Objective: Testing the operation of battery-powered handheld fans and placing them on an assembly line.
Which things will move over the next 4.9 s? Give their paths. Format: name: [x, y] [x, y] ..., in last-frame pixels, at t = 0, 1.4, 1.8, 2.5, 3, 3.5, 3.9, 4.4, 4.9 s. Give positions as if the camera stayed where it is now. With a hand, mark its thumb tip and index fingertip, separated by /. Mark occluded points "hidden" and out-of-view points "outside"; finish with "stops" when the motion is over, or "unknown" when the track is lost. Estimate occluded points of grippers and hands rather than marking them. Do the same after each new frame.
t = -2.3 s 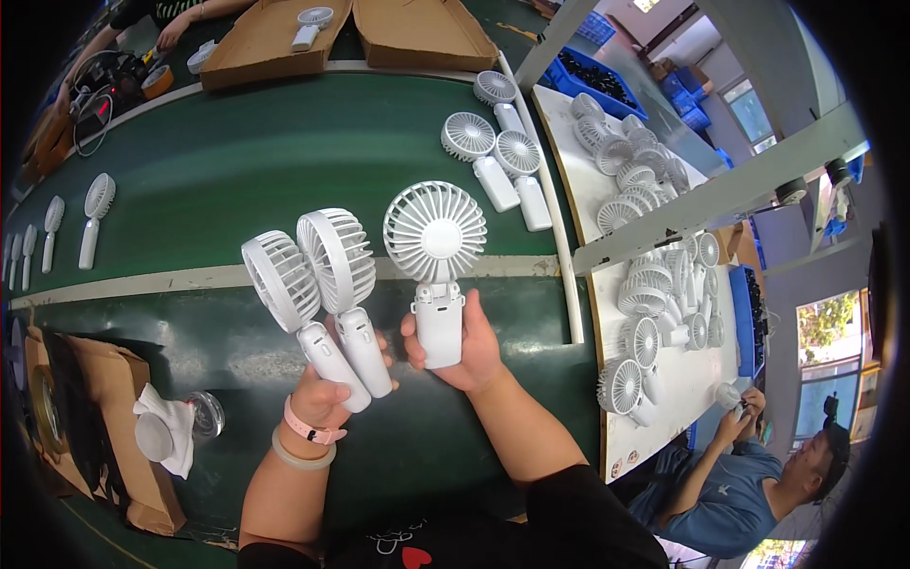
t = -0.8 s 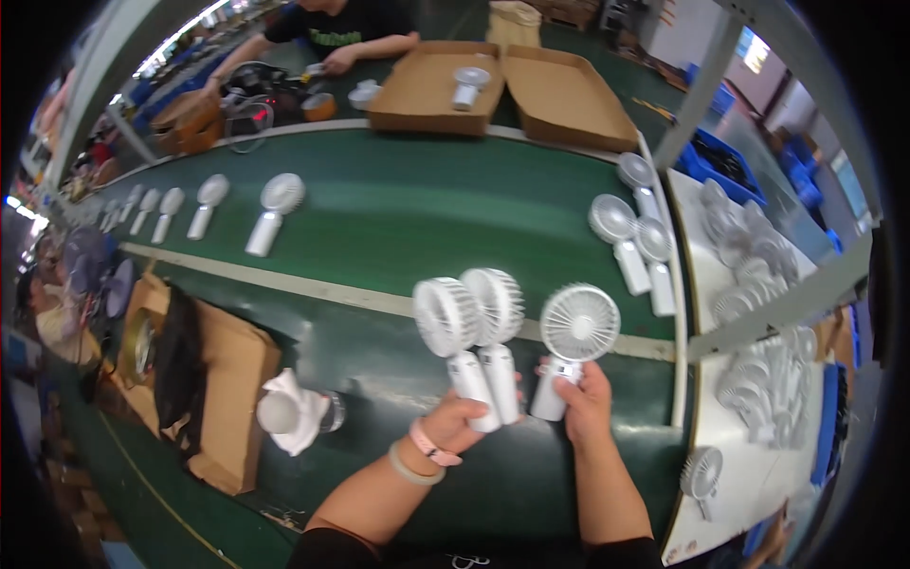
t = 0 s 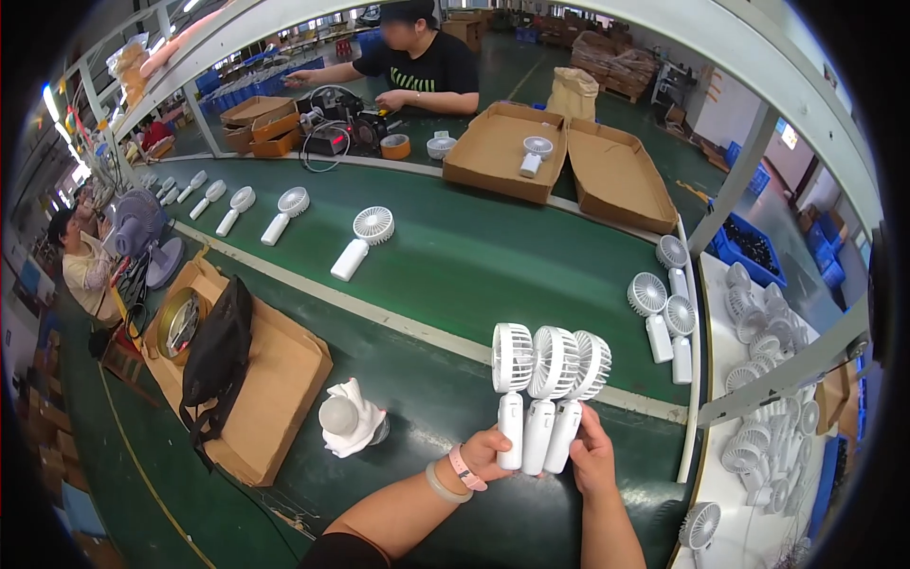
white handheld fan: [577, 394] [579, 402] [577, 403] [540, 399] [552, 405] [556, 405] [552, 399] [548, 394] [555, 388]
left hand: [507, 445]/[550, 416] [503, 439]/[551, 413] [503, 437]/[548, 411] [495, 437]/[542, 407] [497, 442]/[545, 407] [500, 444]/[546, 407] [500, 440]/[545, 406] [504, 437]/[543, 402] [528, 458]/[549, 415]
right hand: [572, 442]/[575, 402] [569, 451]/[570, 412] [564, 451]/[569, 410] [556, 451]/[556, 409] [562, 454]/[556, 415] [561, 452]/[559, 413] [561, 449]/[562, 406] [559, 440]/[566, 400] [568, 428]/[570, 399]

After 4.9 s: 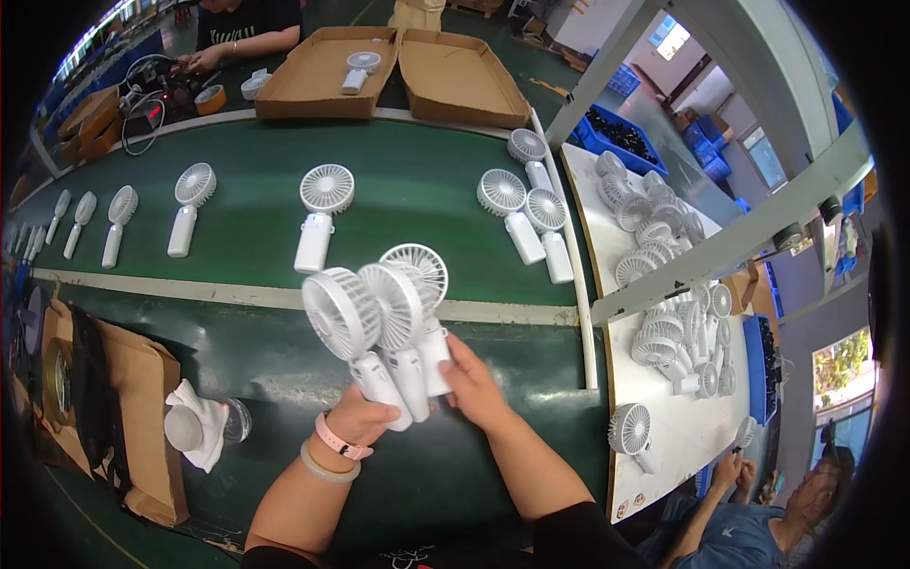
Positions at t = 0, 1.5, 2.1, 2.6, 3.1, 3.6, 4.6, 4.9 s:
pair of white handheld fans: [373, 339] [379, 324] [373, 324] [376, 326] [361, 324] [356, 325] [341, 323] [346, 326]
white handheld fan: [422, 313] [327, 57] stops
white handheld fan: [321, 211] [376, 211] [431, 295] [424, 305] [441, 287] [450, 292] [441, 311] [448, 306]
left hand: [401, 412]/[412, 353] [406, 395]/[417, 340] [398, 390]/[415, 340] [398, 389]/[411, 338] [384, 390]/[407, 342] [371, 398]/[388, 341] [374, 401]/[377, 334] [378, 404]/[379, 332]
right hand: [441, 361]/[434, 327] [428, 255]/[440, 221] [454, 351]/[446, 324] [473, 323]/[452, 323] [441, 353]/[450, 316] [446, 350]/[441, 331] [432, 352]/[434, 319] [434, 350]/[436, 315]

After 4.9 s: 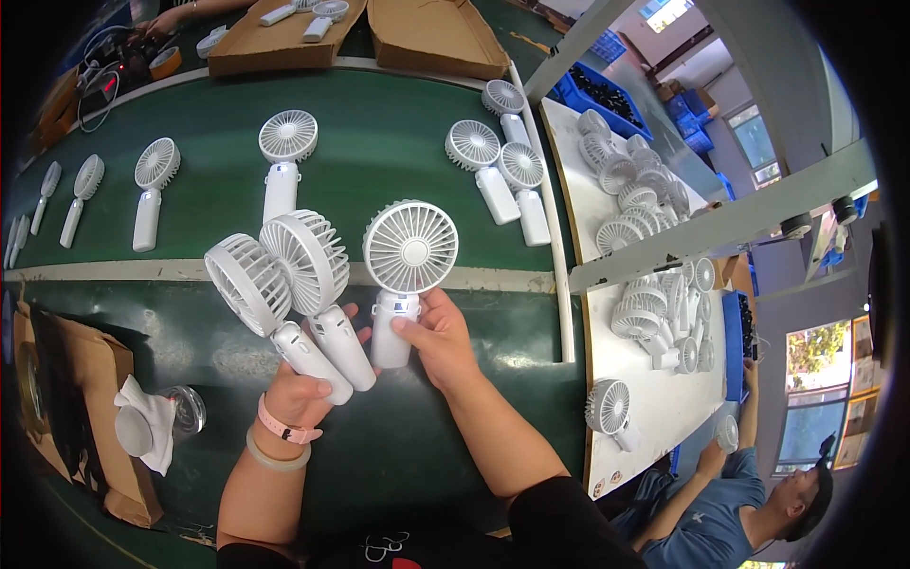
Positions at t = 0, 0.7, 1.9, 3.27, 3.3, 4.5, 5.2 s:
pair of white handheld fans: [293, 299] [307, 306] [395, 272] [464, 332] [490, 344] [644, 378] [644, 378]
white handheld fan: [405, 276] [409, 278] [449, 320] [524, 368] [546, 383] [639, 396] [639, 396]
left hand: [330, 389]/[332, 304] [343, 392]/[347, 309] [386, 402]/[355, 307] [369, 373]/[368, 377] [367, 367]/[367, 372] [345, 349]/[333, 327] [401, 408]/[401, 398]
right hand: [394, 322]/[396, 282] [395, 316]/[395, 286] [437, 356]/[396, 295] [531, 400]/[476, 335] [545, 413]/[500, 347] [369, 416]/[347, 386] [301, 239]/[308, 198]

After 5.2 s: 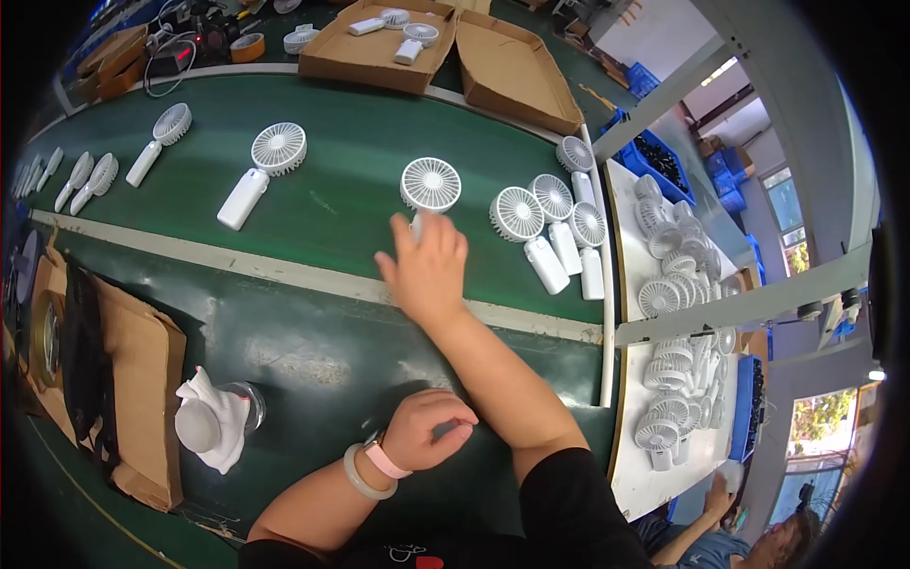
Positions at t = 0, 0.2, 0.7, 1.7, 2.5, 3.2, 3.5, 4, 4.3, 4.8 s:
white handheld fan: [428, 199] [446, 204] [510, 310] [493, 327] [494, 328] [430, 347] [423, 345] [417, 345] [418, 333] [381, 333]
white handheld fan: [528, 235] [528, 235] [528, 235] [528, 235] [528, 235] [548, 255] [555, 256] [516, 318] [494, 332] [500, 325]
left hand: [468, 431]/[471, 422] [459, 416]/[466, 404] [431, 382]/[436, 390] [455, 412]/[448, 348] [458, 414]/[445, 351] [409, 368]/[434, 348] [406, 366]/[435, 345] [404, 367]/[424, 350] [409, 363]/[419, 340] [425, 386]/[414, 358]
right hand: [387, 261]/[403, 224] [442, 251]/[475, 221] [532, 350]/[486, 321] [478, 363]/[473, 336] [486, 360]/[473, 336] [539, 303]/[562, 272] [553, 295]/[545, 269] [521, 361]/[487, 318] [469, 379]/[470, 333] [480, 359]/[475, 331]

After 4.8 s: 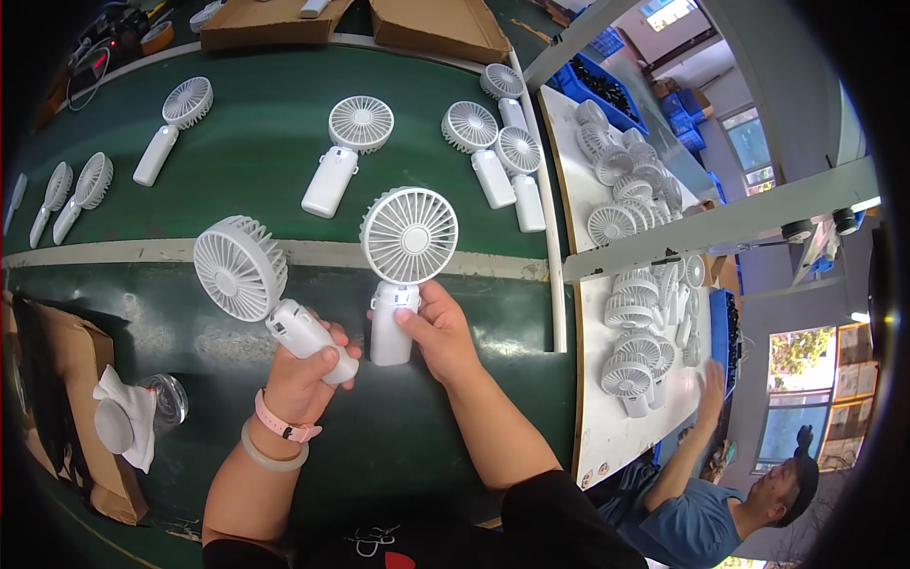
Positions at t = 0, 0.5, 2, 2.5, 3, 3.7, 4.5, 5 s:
white handheld fan: [267, 296] [285, 295] [319, 294] [300, 288] [293, 285] [288, 303] [282, 297] [282, 296]
white handheld fan: [402, 267] [403, 269] [363, 284] [327, 275] [309, 275] [331, 290] [326, 280] [328, 280]
white handheld fan: [348, 149] [348, 149] [348, 149] [434, 151] [435, 215] [418, 291] stops
left hand: [333, 351]/[321, 321] [340, 367]/[329, 320] [355, 362]/[372, 299] [333, 349]/[355, 297] [326, 344]/[344, 290] [320, 386]/[342, 295] [313, 374]/[328, 289] [313, 374]/[327, 290]
right hand: [396, 312]/[390, 281] [396, 311]/[392, 280] [385, 336]/[384, 289] [431, 203]/[464, 171] [458, 245]/[436, 222] [464, 310]/[398, 293] [416, 320]/[402, 295] [411, 322]/[405, 293]

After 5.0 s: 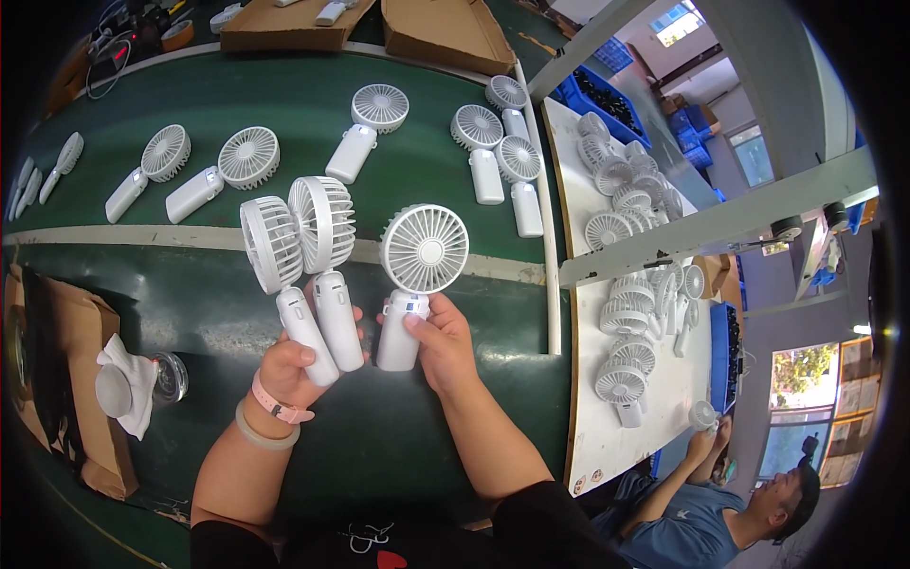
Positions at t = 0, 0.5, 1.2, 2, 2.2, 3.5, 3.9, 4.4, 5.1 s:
white handheld fan: [286, 283] [288, 283] [592, 376] [665, 373] [648, 349] hidden hidden hidden hidden
white handheld fan: [328, 265] [332, 266] [598, 410] [675, 380] [661, 353] hidden hidden hidden hidden
white handheld fan: [418, 280] [406, 279] [393, 301] [344, 332] [309, 348] [110, 443] [121, 438] [130, 439] [133, 442]
left hand: [309, 358]/[328, 281] [312, 360]/[330, 281] [454, 427]/[472, 394] [315, 384]/[348, 350] [301, 400]/[317, 365] [130, 490]/[125, 442] [138, 481]/[139, 445] [143, 478]/[145, 448] [146, 481]/[149, 451]
right hand: [407, 316]/[403, 289] [399, 314]/[400, 288] [605, 432]/[568, 366] [679, 375]/[668, 363] [668, 362]/[655, 356] [170, 478]/[175, 465] [165, 480]/[177, 471] [183, 463]/[192, 455] [188, 468]/[191, 459]

